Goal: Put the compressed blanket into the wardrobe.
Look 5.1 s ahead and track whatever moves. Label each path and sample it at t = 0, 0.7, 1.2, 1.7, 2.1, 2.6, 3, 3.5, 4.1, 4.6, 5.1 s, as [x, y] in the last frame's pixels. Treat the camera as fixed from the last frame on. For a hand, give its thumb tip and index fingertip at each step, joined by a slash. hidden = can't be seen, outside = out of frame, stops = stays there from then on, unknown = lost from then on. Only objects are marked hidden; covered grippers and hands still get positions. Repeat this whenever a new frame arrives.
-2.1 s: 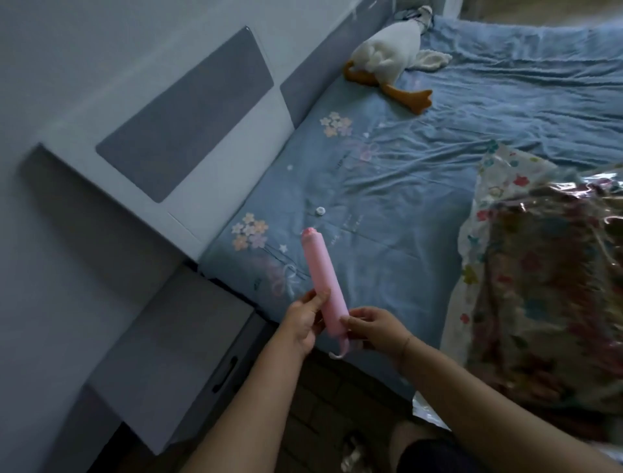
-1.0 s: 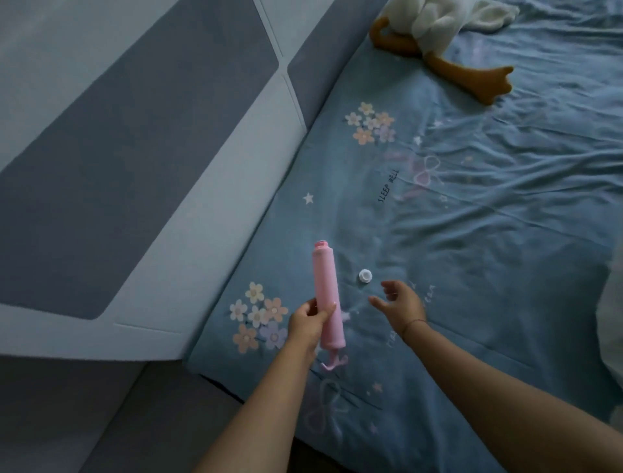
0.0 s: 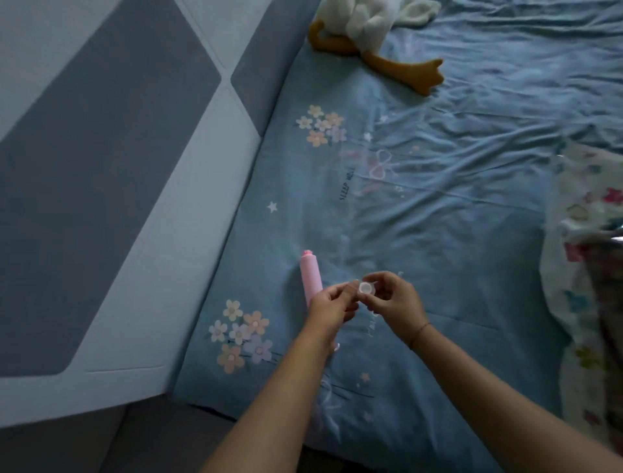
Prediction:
small white valve cap: [366, 289] outside outside outside outside outside outside outside outside outside outside
left hand: [357, 284]/[360, 287] outside outside outside outside outside outside outside outside stops
right hand: [359, 297]/[364, 284] outside outside outside outside outside outside outside outside outside outside

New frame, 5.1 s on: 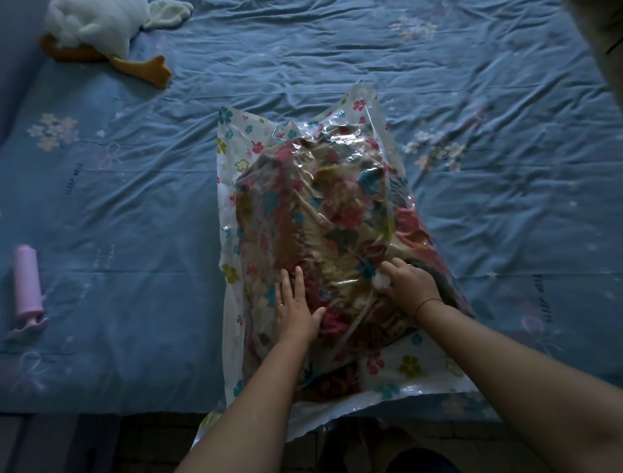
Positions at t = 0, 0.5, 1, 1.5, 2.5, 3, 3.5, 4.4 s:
small white valve cap: [381, 281] [380, 282] [380, 282] [392, 285] hidden hidden hidden hidden
left hand: [323, 305]/[294, 264] [323, 305]/[294, 265] [322, 305]/[294, 264] [399, 278]/[370, 230] unknown
right hand: [381, 279]/[381, 266] [393, 294]/[391, 285] [385, 291]/[384, 277] [444, 271]/[495, 232] unknown

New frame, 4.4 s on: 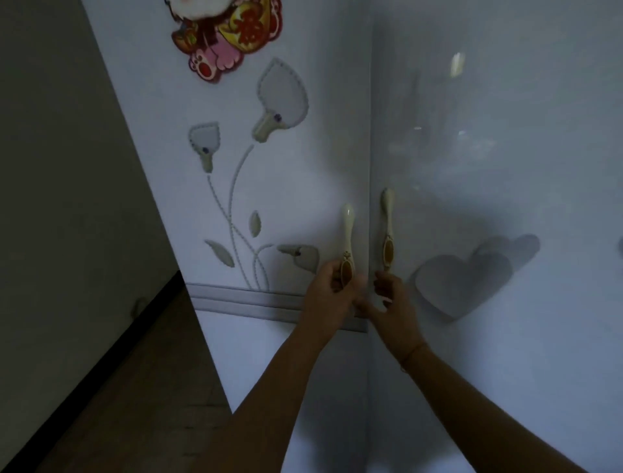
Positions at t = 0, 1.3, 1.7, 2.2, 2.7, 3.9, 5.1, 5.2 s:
wardrobe door with rabbit sticker and flowers: [273, 215] [149, 292] [128, 260] [128, 260] [128, 260] hidden hidden hidden
wardrobe door with heart pattern: [487, 215] [487, 215] [487, 215] [486, 247] [485, 253] outside hidden hidden
left hand: [363, 275]/[356, 274] outside [170, 404]/[154, 365] [376, 281]/[352, 262] [384, 302]/[392, 293] outside unknown
right hand: [355, 297]/[371, 273] outside [234, 361]/[256, 343] [373, 271]/[391, 252] [392, 297]/[402, 285] outside unknown

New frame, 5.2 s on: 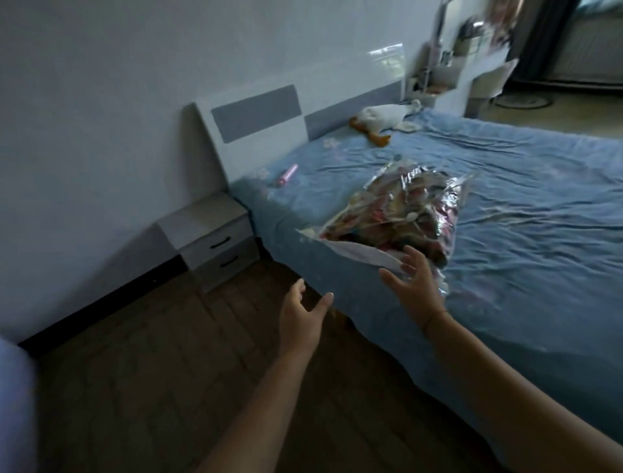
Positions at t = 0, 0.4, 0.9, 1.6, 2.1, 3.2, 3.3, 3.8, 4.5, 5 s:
small white valve cap: [413, 216] [413, 216] [413, 216] [413, 216] [410, 239] [435, 230] [452, 233] [551, 360] outside outside
floral compression bag with blanket: [397, 215] [397, 215] [397, 215] [403, 211] [399, 225] [466, 212] [496, 214] outside hidden hidden
left hand: [330, 289]/[302, 275] [373, 230]/[351, 223] [368, 184]/[353, 182] [395, 175]/[376, 173] [402, 191]/[377, 192] [459, 160]/[455, 166] [491, 159]/[483, 160] outside unknown
right hand: [378, 272]/[402, 247] [437, 222]/[455, 211] [423, 190]/[450, 191] [430, 183]/[459, 189] [426, 200]/[455, 214] [491, 188]/[500, 205] [520, 185]/[528, 207] outside unknown

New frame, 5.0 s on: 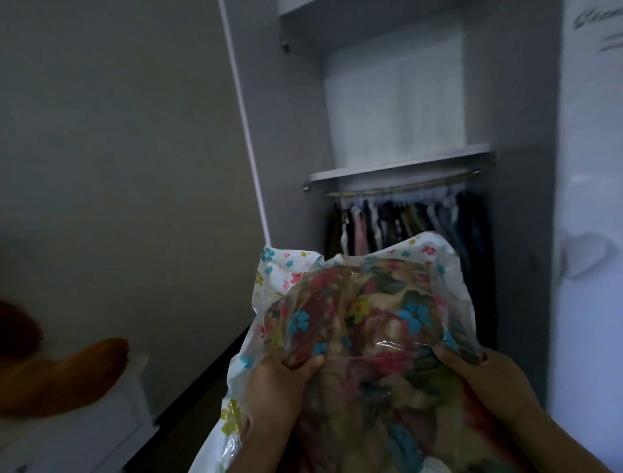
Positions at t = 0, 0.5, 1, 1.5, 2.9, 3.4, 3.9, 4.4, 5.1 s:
small white valve cap: [435, 467] [436, 314] [414, 226] [422, 170] hidden hidden hidden hidden hidden
floral compression bag with blanket: [365, 371] [390, 251] [370, 193] [388, 154] [377, 144] [383, 142] [382, 141] [395, 137] [386, 141]
left hand: [319, 349]/[294, 349] [359, 232]/[344, 236] [352, 168]/[341, 173] [368, 133]/[359, 138] [379, 109]/[382, 114] [383, 138]/[379, 121] [375, 115]/[386, 127] [378, 135]/[381, 130] [374, 148]/[373, 133]
right hand: [430, 350]/[445, 364] [437, 228]/[450, 239] [411, 162]/[423, 170] [419, 119]/[428, 121] [368, 145]/[379, 116] [386, 129]/[391, 109] [375, 149]/[399, 120] [399, 122]/[408, 100] [397, 133]/[412, 109]

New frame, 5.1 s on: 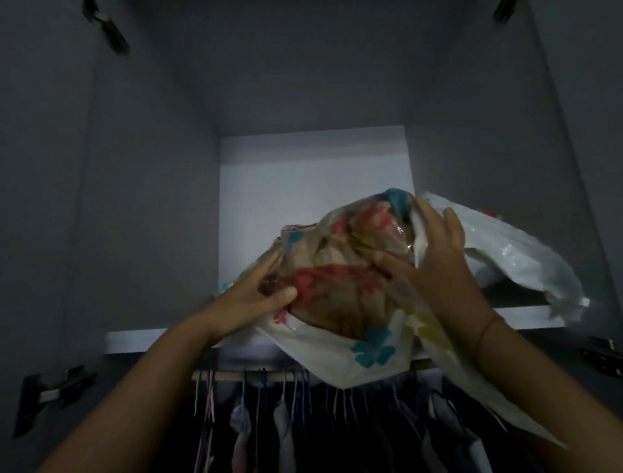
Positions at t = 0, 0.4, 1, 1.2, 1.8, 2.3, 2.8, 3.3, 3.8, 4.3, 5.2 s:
floral compression bag with blanket: [355, 273] [346, 273] [344, 273] [343, 274] [334, 270] [344, 269] [343, 271] [352, 278] stops
wardrobe door with rabbit sticker and flowers: [37, 234] [37, 234] [37, 234] [37, 234] [37, 234] [37, 234] [37, 234] [37, 234] [37, 234] [37, 234] outside
left hand: [301, 287]/[298, 244] [317, 309]/[303, 262] [319, 275]/[289, 290] [311, 275]/[272, 290] [367, 285]/[340, 247] [304, 274]/[277, 236] [287, 281]/[268, 250] [279, 315]/[239, 279] [188, 464]/[136, 357] unknown
right hand: [373, 252]/[414, 193] [389, 249]/[422, 196] [400, 243]/[430, 197] [411, 250]/[436, 204] [432, 234]/[445, 208] [398, 278]/[403, 243] [384, 278]/[393, 248] [400, 285]/[411, 251] [294, 463]/[327, 345] unknown

